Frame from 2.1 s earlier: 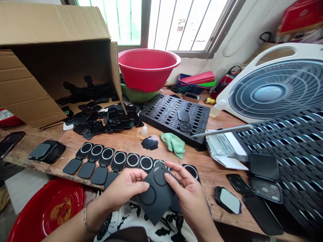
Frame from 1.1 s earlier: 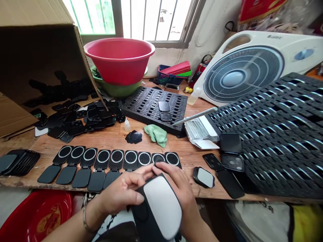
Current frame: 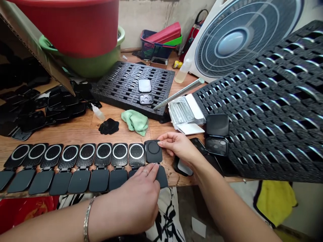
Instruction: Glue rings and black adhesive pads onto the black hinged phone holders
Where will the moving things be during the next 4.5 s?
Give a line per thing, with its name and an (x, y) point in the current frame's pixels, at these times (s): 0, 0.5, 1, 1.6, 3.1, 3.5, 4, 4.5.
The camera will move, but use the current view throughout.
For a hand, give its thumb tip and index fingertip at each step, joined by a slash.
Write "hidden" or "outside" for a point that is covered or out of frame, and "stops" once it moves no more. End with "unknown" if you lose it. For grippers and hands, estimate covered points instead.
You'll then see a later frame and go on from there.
black adhesive pad with ring: (153, 151) (152, 151) (151, 151) (151, 150) (151, 151) (150, 150) (149, 151) (141, 157)
left hand: (157, 204)/(157, 188) (158, 205)/(156, 188) (157, 204)/(156, 188) (158, 203)/(155, 186) (158, 202)/(156, 184) (159, 203)/(156, 185) (159, 203)/(156, 184) (152, 186)/(157, 187)
right hand: (157, 143)/(160, 142) (155, 143)/(159, 142) (155, 143)/(159, 142) (155, 143)/(158, 142) (155, 144)/(156, 143) (157, 145)/(155, 145) (157, 144)/(155, 145) (163, 146)/(157, 137)

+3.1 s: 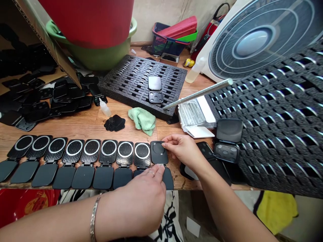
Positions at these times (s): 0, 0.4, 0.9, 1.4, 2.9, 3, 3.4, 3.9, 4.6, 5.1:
black adhesive pad with ring: (159, 152) (159, 152) (157, 153) (151, 158) stops
black adhesive pad with ring: hidden hidden hidden (151, 211) (162, 169) (161, 168) (144, 152) (140, 154) stops
left hand: (164, 206)/(161, 186) (165, 207)/(161, 186) (165, 206)/(161, 186) (161, 190)/(164, 190) unknown
right hand: (162, 144)/(163, 144) (164, 145)/(162, 145) (164, 145)/(161, 145) (171, 147)/(165, 138) (170, 170)/(174, 168) (169, 165)/(174, 162) (147, 147)/(150, 141) (143, 147)/(147, 144) stops

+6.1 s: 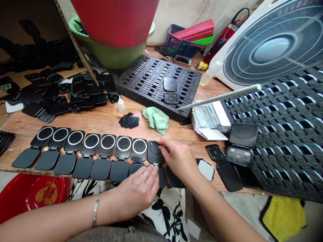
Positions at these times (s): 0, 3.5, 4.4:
stack of black and white adhesive sheets: hidden (40, 81) (99, 151)
left hand: (154, 188)/(160, 176) (37, 97)/(27, 88) (88, 153)/(90, 138)
right hand: (161, 147)/(156, 144) (157, 149)/(152, 141) (142, 148)/(136, 137)

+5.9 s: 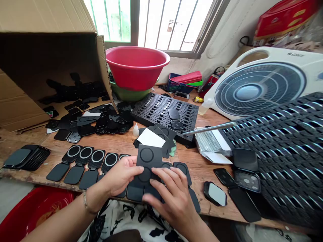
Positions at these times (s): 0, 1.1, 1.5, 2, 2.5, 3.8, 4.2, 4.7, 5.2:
adhesive pad backing sheet: (148, 172) (145, 215) (146, 211) (158, 207) (158, 205) (159, 204) (159, 204) hidden hidden
black adhesive pad with ring: hidden (157, 204) (196, 166) (152, 168) (151, 166) (150, 166) (149, 166) (147, 161) (147, 165)
black adhesive pad with ring: hidden (132, 214) (137, 220) hidden hidden hidden hidden hidden hidden
left hand: (150, 168)/(154, 163) (147, 196)/(148, 202) (152, 197)/(141, 210) (152, 211)/(151, 209) (153, 210)/(151, 206) (155, 210)/(152, 204) (155, 210)/(152, 203) (153, 215)/(151, 205) (153, 215)/(151, 205)
right hand: (148, 193)/(151, 183) (157, 191)/(148, 178) (207, 160)/(208, 157) (154, 163)/(150, 160) (153, 162)/(150, 160) (154, 163)/(152, 161) (154, 163)/(151, 161) (157, 159)/(154, 159) (154, 162)/(152, 162)

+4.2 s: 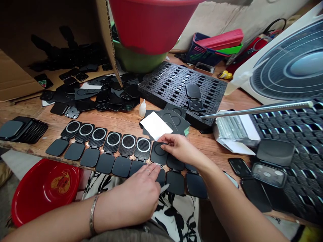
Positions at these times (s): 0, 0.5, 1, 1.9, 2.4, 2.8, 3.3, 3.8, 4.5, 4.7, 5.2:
adhesive pad backing sheet: (164, 188) hidden hidden hidden hidden hidden hidden hidden (133, 187) (127, 197) (107, 201)
black adhesive pad with ring: hidden hidden hidden hidden hidden hidden hidden hidden (140, 190) (134, 194) (144, 168)
left hand: (159, 194)/(156, 186) (156, 197)/(155, 187) (156, 197)/(155, 187) (156, 199)/(155, 187) (157, 198)/(155, 187) (156, 198)/(155, 186) (157, 197)/(156, 186) (157, 200)/(156, 187) (141, 167)/(137, 179) (138, 177)/(137, 183) (131, 186)/(125, 192)
right hand: (161, 147)/(158, 145) (168, 144)/(163, 144) (162, 146)/(159, 145) (162, 145)/(160, 145) (162, 146)/(159, 145) (162, 146)/(158, 145) (163, 149)/(157, 146) (158, 148)/(159, 139) (156, 176)/(147, 169) (144, 190)/(135, 186) (134, 205)/(124, 207)

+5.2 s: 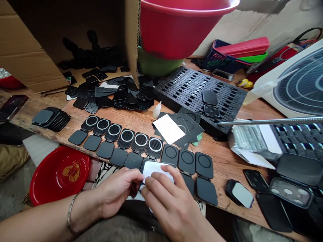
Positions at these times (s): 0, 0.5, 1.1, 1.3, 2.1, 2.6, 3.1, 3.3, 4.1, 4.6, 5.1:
adhesive pad backing sheet: (153, 175) (106, 167) (81, 163) stops
black adhesive pad with ring: (159, 165) (166, 150) (155, 146) stops
right hand: (152, 195)/(141, 196) (174, 145)/(177, 136) (161, 141)/(162, 140) (161, 141)/(162, 141) (160, 141)/(162, 141) (160, 140)/(162, 141) (159, 141)/(161, 141) (161, 142)/(160, 142) (162, 144)/(159, 143) (166, 140)/(164, 134) (171, 134)/(180, 128)

